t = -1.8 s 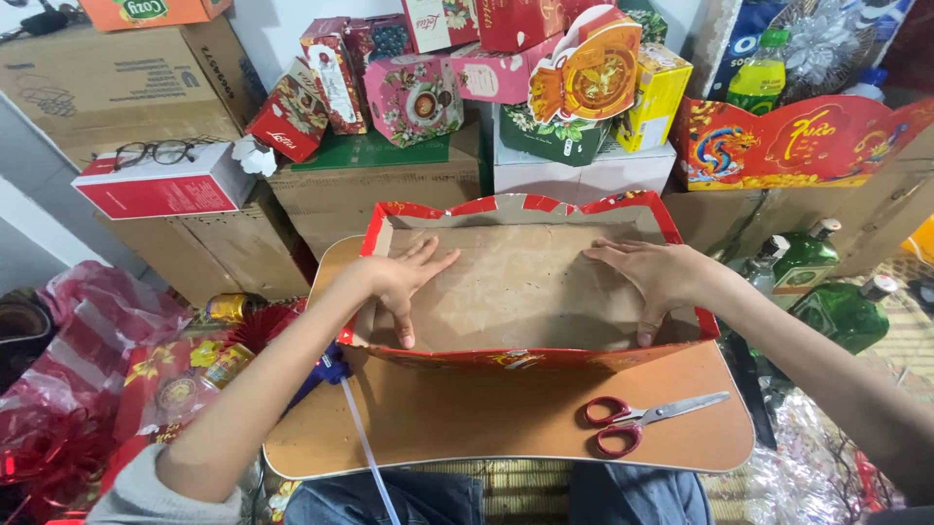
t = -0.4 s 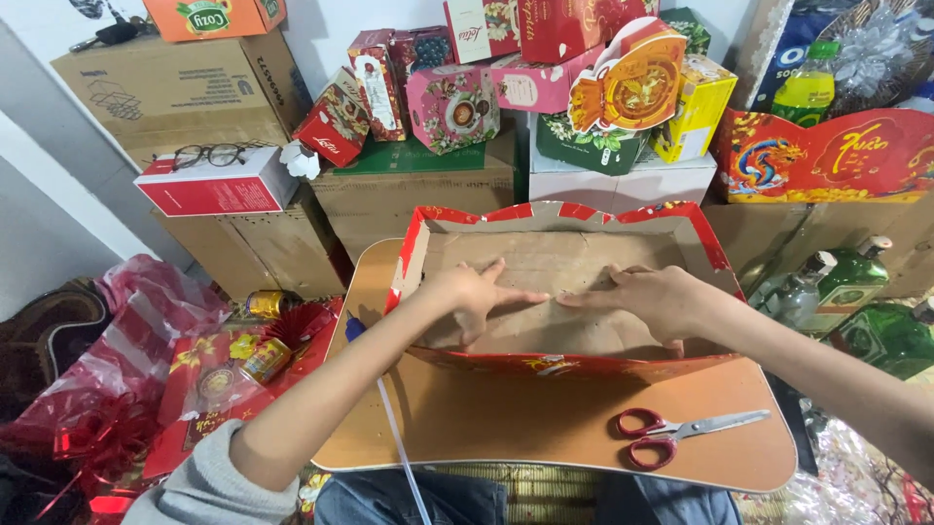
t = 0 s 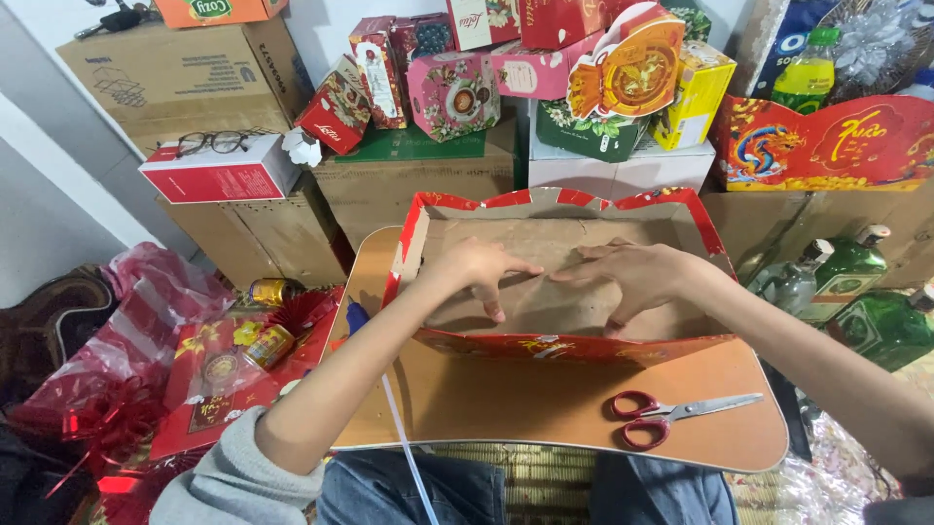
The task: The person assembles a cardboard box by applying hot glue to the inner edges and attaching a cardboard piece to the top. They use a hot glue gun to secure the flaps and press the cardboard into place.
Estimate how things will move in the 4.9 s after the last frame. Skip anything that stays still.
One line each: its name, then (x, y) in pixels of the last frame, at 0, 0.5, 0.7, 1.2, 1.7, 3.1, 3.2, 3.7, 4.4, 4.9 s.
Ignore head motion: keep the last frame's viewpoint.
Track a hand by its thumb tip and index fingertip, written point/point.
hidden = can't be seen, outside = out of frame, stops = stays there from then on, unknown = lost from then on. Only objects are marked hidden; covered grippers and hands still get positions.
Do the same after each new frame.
left hand: (497, 328)/(534, 275) (495, 327)/(541, 270) (502, 319)/(538, 269) (496, 317)/(535, 270) (444, 321)/(482, 251) (448, 319)/(462, 240) (449, 322)/(461, 242) (452, 326)/(477, 233) (431, 347)/(475, 247) (471, 330)/(476, 249)
right hand: (611, 338)/(556, 279) (584, 304)/(552, 272) (581, 296)/(551, 273) (594, 299)/(560, 267) (668, 329)/(616, 240) (664, 337)/(616, 239) (665, 339)/(616, 241) (676, 350)/(627, 250) (685, 353)/(627, 257) (686, 342)/(627, 253)

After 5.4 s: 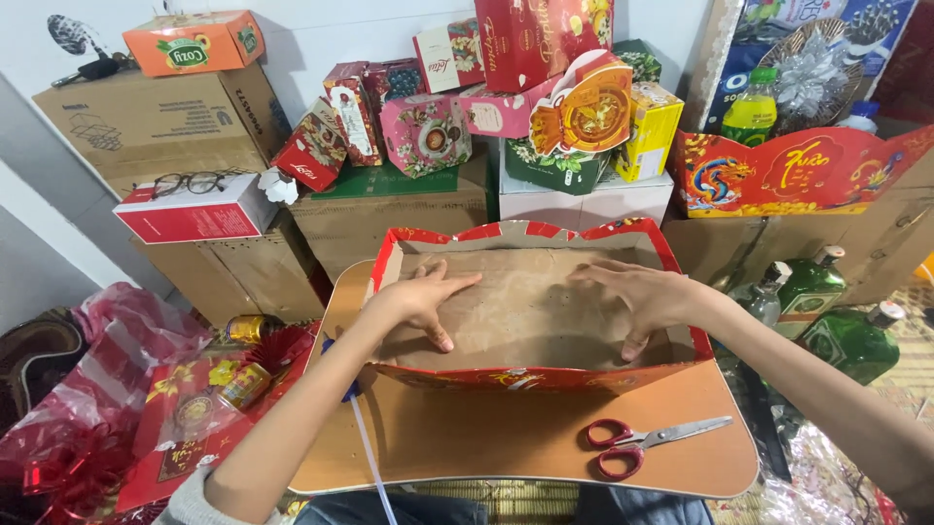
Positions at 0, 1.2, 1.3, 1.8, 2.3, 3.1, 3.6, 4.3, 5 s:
left hand: (447, 362)/(476, 278) (419, 370)/(489, 292) (419, 368)/(489, 291) (448, 363)/(492, 281) (462, 364)/(500, 297) (472, 347)/(508, 306) (475, 351)/(516, 311) (489, 335)/(520, 304) (492, 312)/(521, 298)
right hand: (629, 365)/(574, 280) (647, 356)/(554, 297) (647, 357)/(553, 298) (614, 351)/(546, 287) (564, 335)/(552, 300) (565, 322)/(554, 297) (567, 322)/(553, 297) (560, 316)/(537, 292) (559, 293)/(555, 286)

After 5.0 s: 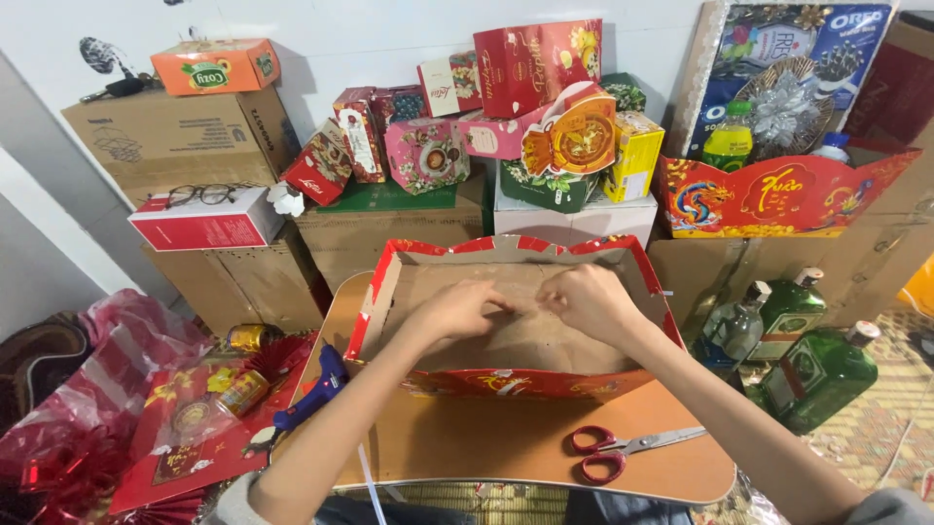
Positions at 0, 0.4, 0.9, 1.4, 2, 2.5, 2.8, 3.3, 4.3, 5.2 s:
red-handled scissors: (622, 448) (622, 448) (622, 448) (622, 448) (622, 448) (635, 458) (616, 474) (620, 465) (557, 480) (348, 303)
left hand: (483, 324)/(512, 312) (577, 206)/(560, 227) (622, 226)/(610, 231) (493, 375)/(494, 369) (555, 479)/(557, 468) (613, 464)/(590, 443) (584, 503)/(573, 497) (579, 507)/(596, 518) outside (350, 303)/(336, 311)
right hand: (547, 307)/(543, 301) (419, 393)/(410, 382) outside (566, 315)/(555, 312) (608, 255)/(602, 247) (628, 235)/(626, 236) (683, 294)/(669, 304) (687, 418)/(659, 406) (690, 356)/(675, 364) (667, 350)/(673, 317)

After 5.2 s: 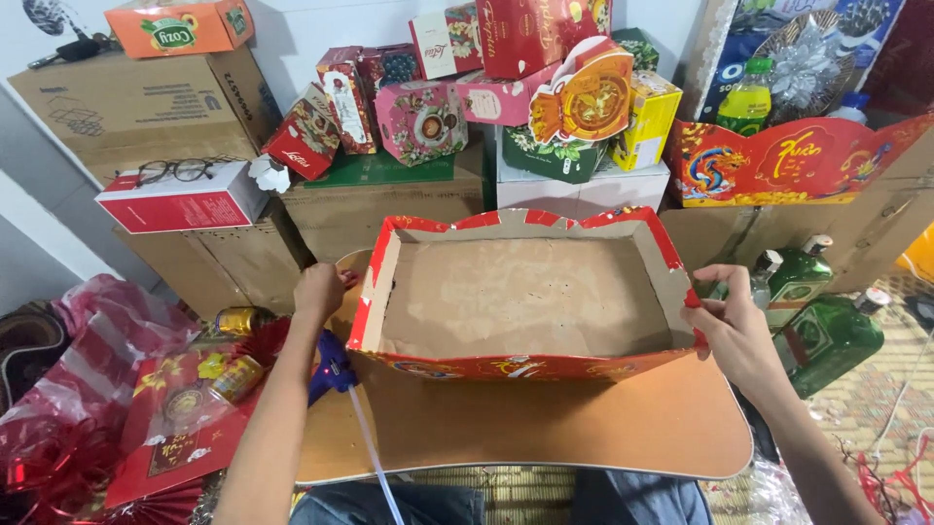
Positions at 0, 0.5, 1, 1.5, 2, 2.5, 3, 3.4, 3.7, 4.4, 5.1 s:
red cardboard gift box tray: (522, 293) (521, 354) (539, 356) (563, 355) stops
red-handled scissors: (347, 277) (371, 273) stops
blue hot glue gun: (331, 370) (331, 370) (331, 370) (331, 370) (328, 373) (318, 301) (565, 259) (569, 281) (567, 280) (569, 280) (574, 289)
left hand: (349, 278)/(336, 286) (292, 308)/(259, 290) (452, 357)/(436, 336) (387, 364)/(368, 329) (317, 401)/(304, 371) (329, 321)/(329, 319) (565, 247)/(570, 285) (565, 265)/(572, 309) (566, 268)/(570, 311) (575, 270)/(574, 309) (574, 291)/(566, 328)
right hand: (691, 319)/(696, 285) (711, 269)/(689, 262) (670, 311)/(609, 285) (649, 329)/(644, 301) (626, 304)/(624, 289) (635, 300)/(626, 288) (650, 306)/(630, 264) (647, 305)/(629, 263) (650, 305)/(630, 263) (646, 302)/(630, 258) (650, 296)/(633, 258)

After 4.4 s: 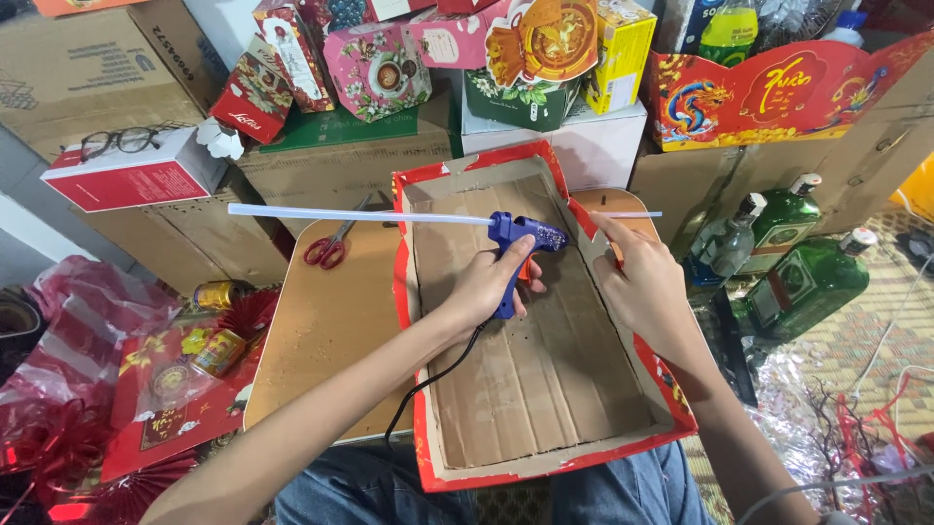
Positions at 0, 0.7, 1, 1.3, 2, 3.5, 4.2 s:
blue hot glue gun: (518, 245) (524, 256) (528, 266) (536, 278) (420, 256) (374, 199) (535, 268)
left hand: (533, 232)/(536, 273) (534, 254)/(529, 293) (538, 264)/(526, 304) (548, 279)/(530, 319) (446, 257)/(459, 285) (415, 237)/(379, 201) (551, 266)/(545, 305)
right hand: (610, 262)/(594, 214) (615, 255)/(598, 214) (615, 254)/(596, 212) (614, 254)/(594, 211) (616, 235)/(597, 213) (517, 296)/(503, 331) (624, 273)/(613, 237)

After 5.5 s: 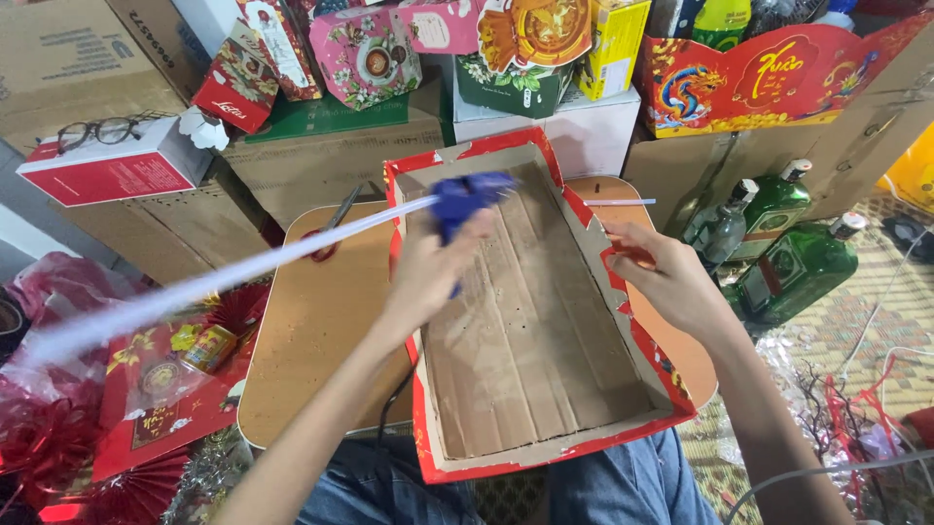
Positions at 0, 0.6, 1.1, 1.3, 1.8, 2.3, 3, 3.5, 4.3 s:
red cardboard gift box tray: (522, 308) (546, 299) (551, 284) (548, 282) (550, 284) (553, 285) (557, 285) (544, 287) (542, 288)
blue hot glue gun: (464, 207) (385, 267) (399, 292) (397, 298) (292, 304) (324, 314) (309, 321) stops
left hand: (478, 221)/(479, 221) (377, 274)/(407, 284) (403, 310)/(440, 312) (402, 323)/(432, 315) (300, 341)/(278, 311) (327, 343)/(313, 305) (417, 192)/(412, 171) (568, 181)/(572, 193) (561, 222)/(579, 183)
right hand: (621, 264)/(603, 232) (578, 278)/(585, 198) (555, 274)/(580, 173) (556, 273)/(577, 168) (549, 275)/(582, 178) (554, 274)/(582, 178) (550, 278)/(583, 177) (548, 276)/(590, 182) (565, 263)/(602, 210)

